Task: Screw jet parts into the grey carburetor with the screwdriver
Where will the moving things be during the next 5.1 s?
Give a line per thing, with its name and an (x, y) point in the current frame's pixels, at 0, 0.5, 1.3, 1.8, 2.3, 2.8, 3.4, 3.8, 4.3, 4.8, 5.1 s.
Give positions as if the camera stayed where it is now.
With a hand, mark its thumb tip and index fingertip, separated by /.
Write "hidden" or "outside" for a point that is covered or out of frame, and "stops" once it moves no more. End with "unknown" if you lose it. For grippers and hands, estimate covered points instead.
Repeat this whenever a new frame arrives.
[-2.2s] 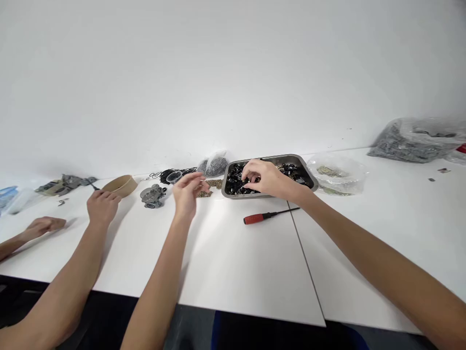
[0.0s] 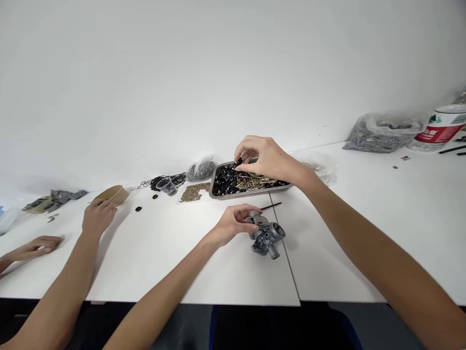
grey carburetor: (265, 235) (258, 233) (255, 235) (255, 235) (255, 226) (254, 224) (255, 220) stops
brass shaft with black lever: (240, 162) (237, 167) (228, 196) (230, 199) (234, 202) (238, 205) (238, 205) (239, 205) (239, 204) (240, 206) (247, 211)
left hand: (259, 230)/(260, 212) (248, 231)/(256, 213) (231, 200)/(225, 194) (230, 198)/(225, 196) (233, 200)/(229, 198) (237, 203)/(232, 200) (237, 203)/(230, 199) (238, 204)/(230, 200) (239, 204)/(230, 200) (242, 208)/(233, 204) (243, 210)/(241, 211)
right hand: (237, 168)/(239, 163) (236, 172)/(237, 168) (222, 195)/(225, 188) (243, 217)/(242, 219) (248, 205)/(247, 209) (251, 203)/(250, 205) (254, 201)/(252, 201) stops

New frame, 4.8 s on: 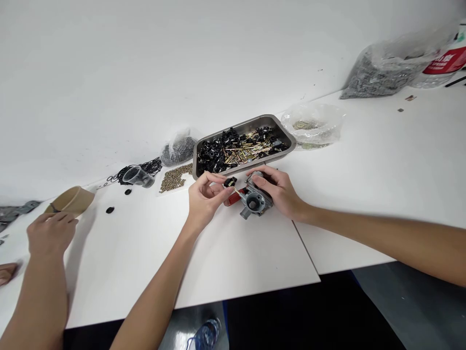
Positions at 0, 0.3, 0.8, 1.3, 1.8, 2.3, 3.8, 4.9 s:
grey carburetor: (255, 199) (255, 198) (255, 204) (256, 205) (255, 205) (255, 205) (262, 217) (261, 227)
brass shaft with black lever: (234, 187) (244, 192) (242, 200) (242, 203) (242, 203) (242, 203) (249, 220) (248, 236)
left hand: (236, 190)/(224, 186) (238, 192)/(236, 193) (236, 202)/(235, 198) (237, 202)/(233, 199) (235, 200)/(234, 197) (233, 203)/(233, 199) (228, 186)/(227, 188) (238, 199)/(236, 200)
right hand: (252, 175)/(248, 176) (252, 174)/(249, 176) (250, 181)/(245, 181) (249, 185)/(244, 183) (250, 184)/(245, 182) (249, 185)/(244, 182) (244, 196)/(238, 200) (257, 228)/(275, 244)

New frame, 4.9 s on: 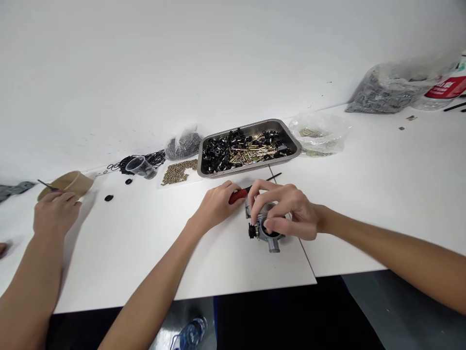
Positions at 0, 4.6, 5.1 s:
red-handled screwdriver: (247, 191) (147, 174) (149, 174)
left hand: (240, 198)/(238, 198) (139, 172)/(139, 172) (140, 172)/(139, 171)

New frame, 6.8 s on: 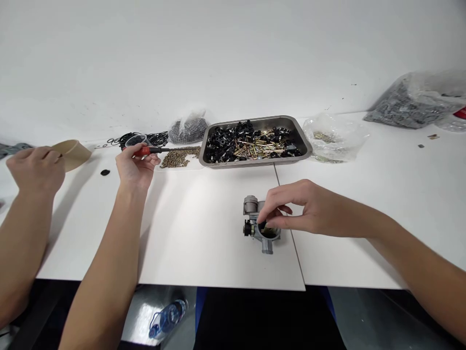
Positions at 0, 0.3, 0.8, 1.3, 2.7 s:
red-handled screwdriver: (154, 150) (154, 150) (154, 150) (155, 148) (210, 164)
left hand: (144, 147)/(143, 145) (145, 148)/(143, 146) (145, 147)/(142, 146) (144, 145)/(145, 144) (195, 152)/(204, 154)
right hand: (269, 225)/(258, 226) (266, 229)/(257, 231) (264, 229)/(255, 230) (262, 225)/(243, 211) (258, 193)/(262, 192)

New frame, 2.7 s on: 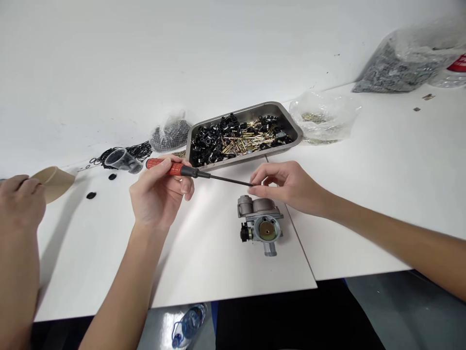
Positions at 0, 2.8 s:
right hand: (249, 194)/(254, 192) (266, 258)/(239, 233)

